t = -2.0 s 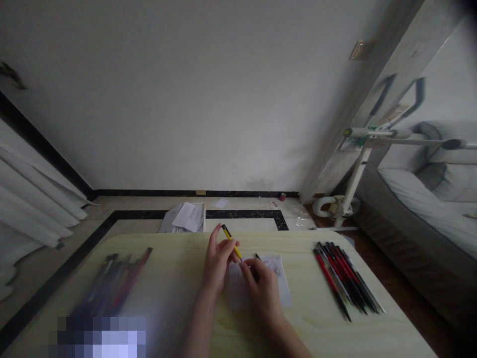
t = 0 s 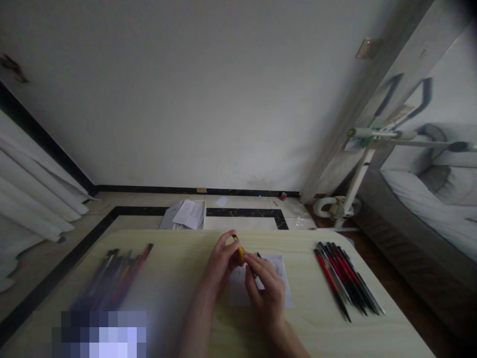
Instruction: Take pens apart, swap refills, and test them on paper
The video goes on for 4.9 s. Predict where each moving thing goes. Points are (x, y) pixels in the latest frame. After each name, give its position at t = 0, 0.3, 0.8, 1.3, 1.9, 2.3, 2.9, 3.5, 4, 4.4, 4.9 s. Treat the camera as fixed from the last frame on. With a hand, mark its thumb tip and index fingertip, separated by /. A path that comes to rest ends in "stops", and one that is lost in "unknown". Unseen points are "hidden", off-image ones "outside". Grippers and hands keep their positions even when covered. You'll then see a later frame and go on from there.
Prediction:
left hand: (238, 241)/(237, 231) (240, 240)/(238, 231) (239, 239)/(234, 230) (234, 237)/(231, 228) stops
right hand: (251, 272)/(244, 258) (250, 275)/(245, 266) (250, 269)/(249, 270) (250, 266)/(248, 266) (250, 266)/(249, 268) (250, 267)/(249, 268) (250, 267)/(250, 268) (250, 266)/(250, 268) (249, 266)/(249, 268) (250, 266)/(248, 267) (250, 265)/(248, 262)

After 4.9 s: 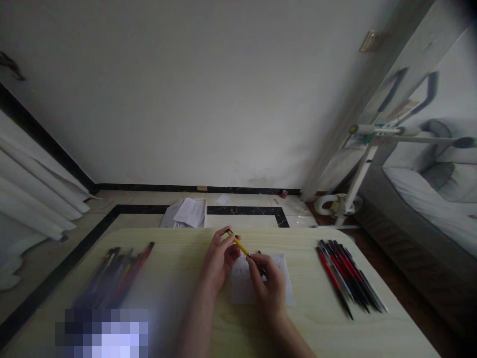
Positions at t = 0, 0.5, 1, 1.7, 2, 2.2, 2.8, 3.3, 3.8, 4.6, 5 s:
yellow pen barrel: (239, 244) (239, 243) (238, 243) (239, 242) (239, 243) (238, 243) (238, 242) (239, 242) (239, 241) (233, 238) (231, 237)
right hand: (251, 263)/(249, 260) (251, 263)/(249, 260) (252, 263)/(250, 260) (252, 263)/(250, 261) (251, 262)/(249, 260) (251, 262)/(249, 261) (252, 262)/(249, 260) (251, 261)/(250, 259) (253, 260)/(251, 260) (249, 265)/(253, 251) (279, 252)/(258, 241)

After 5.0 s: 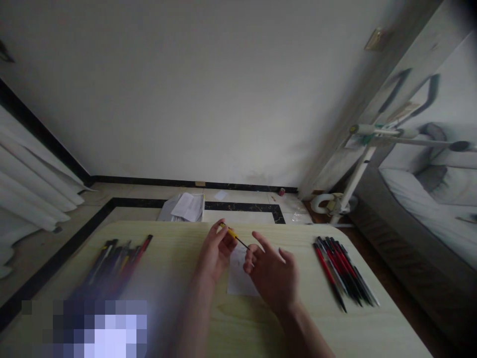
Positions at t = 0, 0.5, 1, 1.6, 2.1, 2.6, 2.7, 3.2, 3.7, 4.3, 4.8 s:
yellow pen barrel: (230, 232) (231, 231) (238, 235) (233, 231) (223, 229) (215, 230) (213, 229) (213, 228) (221, 226) (237, 234) (248, 239)
thin pen refill: (244, 245) (248, 240) (257, 242) (261, 240) (292, 247) (276, 265) (275, 265) (269, 263) (269, 262) (273, 268) (278, 274)
left hand: (227, 229)/(224, 220) (229, 229)/(224, 222) (238, 233)/(230, 226) (229, 230)/(224, 223) (218, 229)/(217, 223) (211, 227)/(213, 221) (210, 227)/(211, 221) (210, 228)/(212, 221) (218, 229)/(218, 219) (229, 230)/(232, 227) (233, 232)/(239, 228)
right hand: (279, 247)/(257, 236) (258, 252)/(256, 239) (261, 247)/(261, 240) (272, 244)/(269, 237) (300, 242)/(296, 243) (269, 255)/(272, 259) (268, 254)/(271, 259) (277, 260)/(274, 259) (278, 263)/(270, 258) (237, 243)/(236, 231) (248, 245)/(247, 238)

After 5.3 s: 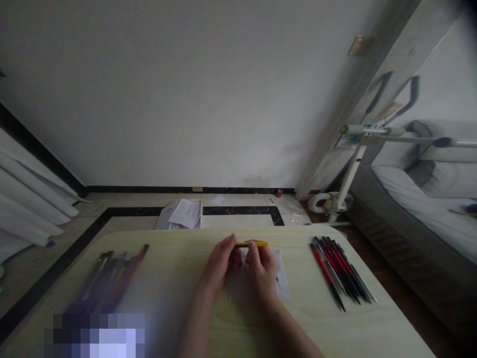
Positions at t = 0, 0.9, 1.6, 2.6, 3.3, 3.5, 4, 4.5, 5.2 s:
left hand: (234, 238)/(238, 253) (233, 237)/(230, 257) (231, 236)/(230, 251) (234, 238)/(243, 238) (231, 236)/(239, 235) (231, 237)/(234, 235) stops
right hand: (252, 245)/(248, 255) (250, 247)/(249, 263) (252, 246)/(246, 252) (250, 248)/(245, 242) (250, 247)/(246, 240) (251, 248)/(248, 239) (251, 248)/(246, 240) stops

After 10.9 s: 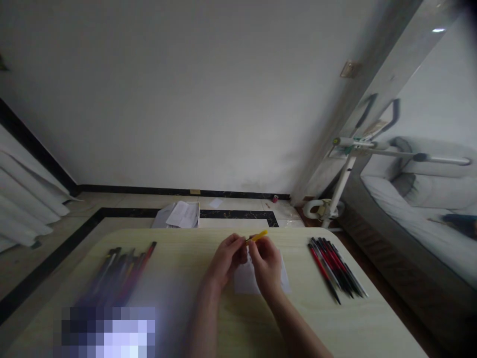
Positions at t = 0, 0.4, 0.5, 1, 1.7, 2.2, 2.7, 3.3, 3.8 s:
yellow pen barrel: (257, 237) (285, 236) (277, 247) (258, 251) (250, 232) (236, 230) (235, 229) (234, 231) (244, 233)
left hand: (244, 239)/(242, 248) (244, 240)/(250, 245) (241, 239)/(248, 242) (252, 242)/(254, 247) (245, 239)/(250, 238) (239, 234)/(241, 232) (240, 234)/(241, 233) (235, 233)/(237, 235) (242, 237)/(248, 235)
right hand: (250, 243)/(250, 245) (278, 241)/(277, 243) (277, 248)/(276, 251) (261, 255)/(258, 251) (262, 236)/(264, 227) (241, 248)/(241, 247) (243, 243)/(242, 244) (270, 258)/(268, 260) (274, 259)/(272, 261)

